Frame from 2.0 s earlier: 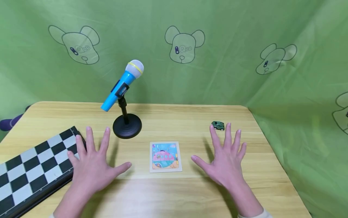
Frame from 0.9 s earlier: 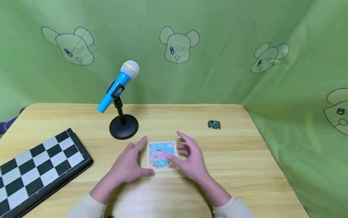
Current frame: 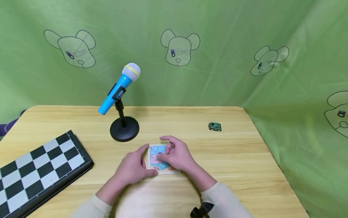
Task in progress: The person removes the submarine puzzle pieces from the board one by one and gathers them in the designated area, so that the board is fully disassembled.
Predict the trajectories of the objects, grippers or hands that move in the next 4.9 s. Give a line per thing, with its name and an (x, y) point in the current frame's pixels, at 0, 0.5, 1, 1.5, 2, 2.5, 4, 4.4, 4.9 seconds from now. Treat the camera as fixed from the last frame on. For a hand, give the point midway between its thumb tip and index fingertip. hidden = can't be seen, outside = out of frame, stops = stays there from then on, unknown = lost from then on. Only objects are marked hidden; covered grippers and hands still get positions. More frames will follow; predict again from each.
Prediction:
right hand: (168, 146) (166, 148) (164, 151) stops

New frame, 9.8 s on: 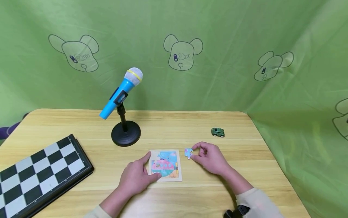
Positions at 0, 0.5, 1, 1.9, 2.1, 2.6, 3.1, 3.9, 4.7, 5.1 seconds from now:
right hand: (200, 152) (201, 152) (193, 154) (168, 159) (168, 160) (168, 160) (168, 159) (170, 156) stops

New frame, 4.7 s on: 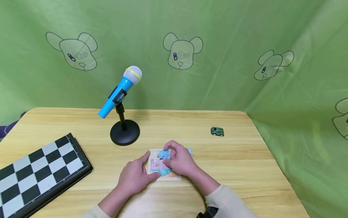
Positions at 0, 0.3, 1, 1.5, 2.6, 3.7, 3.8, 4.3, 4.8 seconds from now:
light blue edge puzzle piece: (164, 154) (164, 155) (164, 156) (164, 156) (190, 152) (202, 153) stops
right hand: (172, 156) (171, 156) (172, 157) (174, 157) (199, 153) (210, 152) stops

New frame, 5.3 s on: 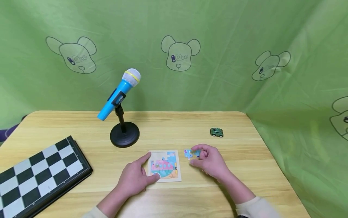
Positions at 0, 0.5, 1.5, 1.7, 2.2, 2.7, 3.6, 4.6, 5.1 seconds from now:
blue corner puzzle piece with pale patch: (172, 156) (172, 156) (171, 158) (170, 158) (169, 159) (170, 160) (179, 159) (200, 156) (208, 156)
right hand: (199, 156) (183, 161) (176, 161) (176, 160) (178, 160) (178, 160) (189, 160) (209, 158) (216, 157)

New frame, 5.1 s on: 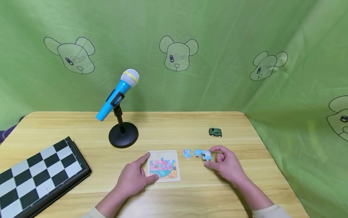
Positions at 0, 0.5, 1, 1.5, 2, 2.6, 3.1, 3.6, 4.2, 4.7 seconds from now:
right hand: (215, 157) (219, 154) (219, 153) (219, 154) (211, 153) (190, 156) (176, 159) (168, 161) (167, 165) (167, 166)

